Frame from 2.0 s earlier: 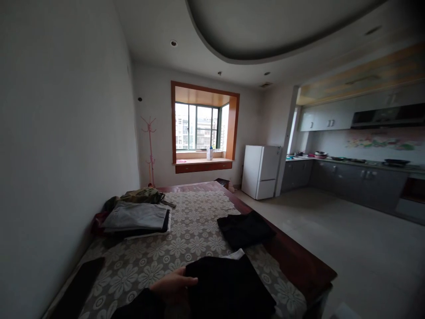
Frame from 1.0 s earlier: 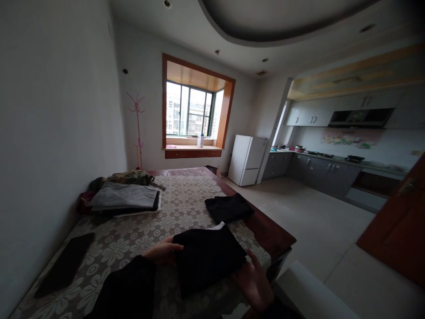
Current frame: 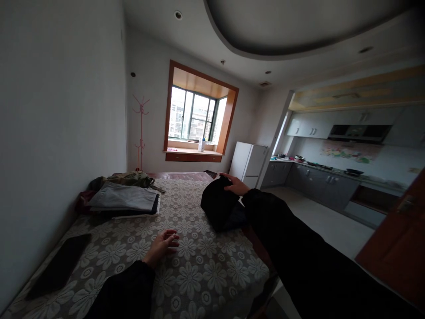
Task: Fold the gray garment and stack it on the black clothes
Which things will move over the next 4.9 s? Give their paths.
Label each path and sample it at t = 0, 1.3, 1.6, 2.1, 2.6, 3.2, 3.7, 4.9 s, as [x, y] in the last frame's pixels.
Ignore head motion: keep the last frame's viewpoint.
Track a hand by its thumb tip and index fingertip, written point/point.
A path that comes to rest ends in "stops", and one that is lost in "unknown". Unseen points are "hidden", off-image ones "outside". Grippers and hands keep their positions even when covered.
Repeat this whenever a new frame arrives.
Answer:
folded black garment with white trim: [219, 201] [226, 210] [225, 212] [230, 211] stops
left hand: [178, 232]/[175, 233] [178, 232]/[176, 234] [179, 232]/[176, 234] [178, 233]/[176, 235] [170, 226]/[176, 231] [159, 218]/[166, 214] [156, 217]/[169, 217] [151, 220]/[168, 223]
right hand: [226, 189]/[218, 174] [240, 202]/[237, 191] [229, 205]/[227, 199] [216, 214]/[220, 205] [201, 209]/[201, 200] [137, 217]/[142, 208] [146, 206]/[149, 201] [147, 212]/[153, 195]

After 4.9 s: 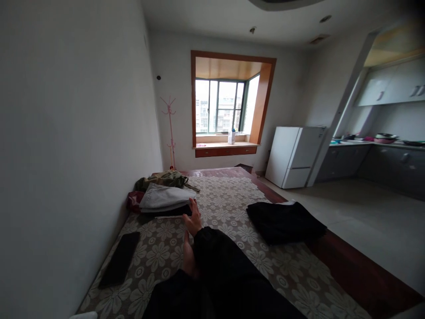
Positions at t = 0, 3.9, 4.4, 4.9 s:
gray garment: [166, 198] hidden outside [201, 266]
right hand: [185, 216]/[189, 197] [298, 313]/[287, 299] [257, 273]/[251, 248] [278, 232]/[268, 208]

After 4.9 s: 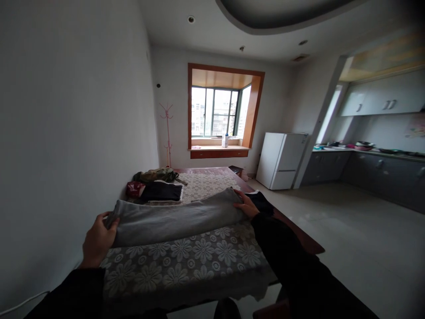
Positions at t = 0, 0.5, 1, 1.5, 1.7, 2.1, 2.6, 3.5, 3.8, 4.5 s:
gray garment: [176, 221] [191, 225] [191, 227] [191, 228] [191, 228] [191, 228] [192, 228] [191, 223] [193, 246] [194, 249]
left hand: [118, 217]/[110, 214] [152, 219]/[153, 214] [159, 220]/[156, 213] [149, 220]/[149, 212] [147, 220]/[150, 213] [147, 220]/[149, 213] [147, 221]/[149, 215] [131, 231]/[133, 226] [115, 274]/[118, 273] [146, 216]/[148, 212]
right hand: [234, 206]/[231, 191] [231, 210]/[226, 204] [225, 212]/[223, 205] [233, 211]/[229, 203] [234, 211]/[230, 204] [234, 209]/[232, 204] [236, 211]/[233, 206] [253, 220]/[249, 220] [266, 247]/[264, 251] [235, 207]/[238, 203]

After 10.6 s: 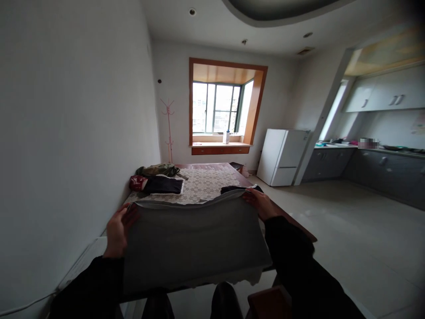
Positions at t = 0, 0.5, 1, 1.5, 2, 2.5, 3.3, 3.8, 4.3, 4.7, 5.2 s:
gray garment: [195, 243] [191, 239] [191, 238] [192, 237] [192, 239] [191, 234] [191, 234] [191, 234] [192, 237] [188, 242] [190, 229]
left hand: [128, 210]/[131, 205] [140, 207]/[141, 201] [151, 210]/[146, 205] [149, 207]/[146, 201] [157, 211]/[153, 203] [186, 231]/[186, 221] [149, 256]/[146, 240] [127, 288]/[132, 262] [116, 275]/[123, 266] [104, 258]/[102, 258] [141, 216]/[138, 218]
right hand: [248, 190]/[246, 191] [233, 196]/[235, 193] [228, 198]/[231, 194] [228, 197]/[230, 192] [221, 205]/[223, 196] [197, 230]/[195, 219] [237, 233]/[236, 222] [259, 258]/[254, 240] [262, 247]/[257, 242] [267, 237]/[266, 237] [237, 209]/[240, 210]

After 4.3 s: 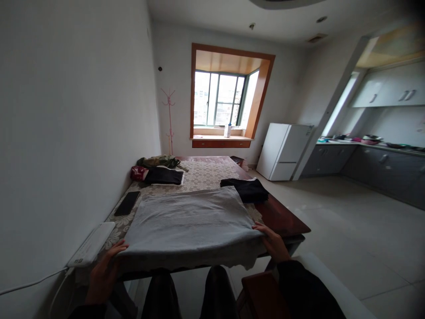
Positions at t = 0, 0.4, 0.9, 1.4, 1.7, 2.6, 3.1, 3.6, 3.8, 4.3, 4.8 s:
gray garment: [191, 225] [188, 229] [190, 218] [189, 217] [189, 217] [190, 217] [190, 216] [191, 217] [192, 216] [189, 218] [189, 218]
left hand: [120, 257]/[126, 249] [109, 242]/[106, 242] [143, 204]/[139, 206] [142, 206]/[139, 205] [142, 206]/[139, 205] [143, 206]/[148, 203] [154, 205]/[152, 204] [161, 208]/[157, 203] [154, 212]/[153, 205] [188, 215]/[189, 205] [187, 215]/[188, 205]
right hand: [258, 235]/[254, 231] [264, 226]/[262, 226] [236, 201]/[238, 201] [235, 202]/[240, 204] [236, 202]/[240, 204] [237, 202]/[236, 200] [225, 200]/[226, 199] [226, 204]/[229, 203] [234, 205]/[232, 205] [188, 213]/[188, 204] [189, 213]/[188, 205]

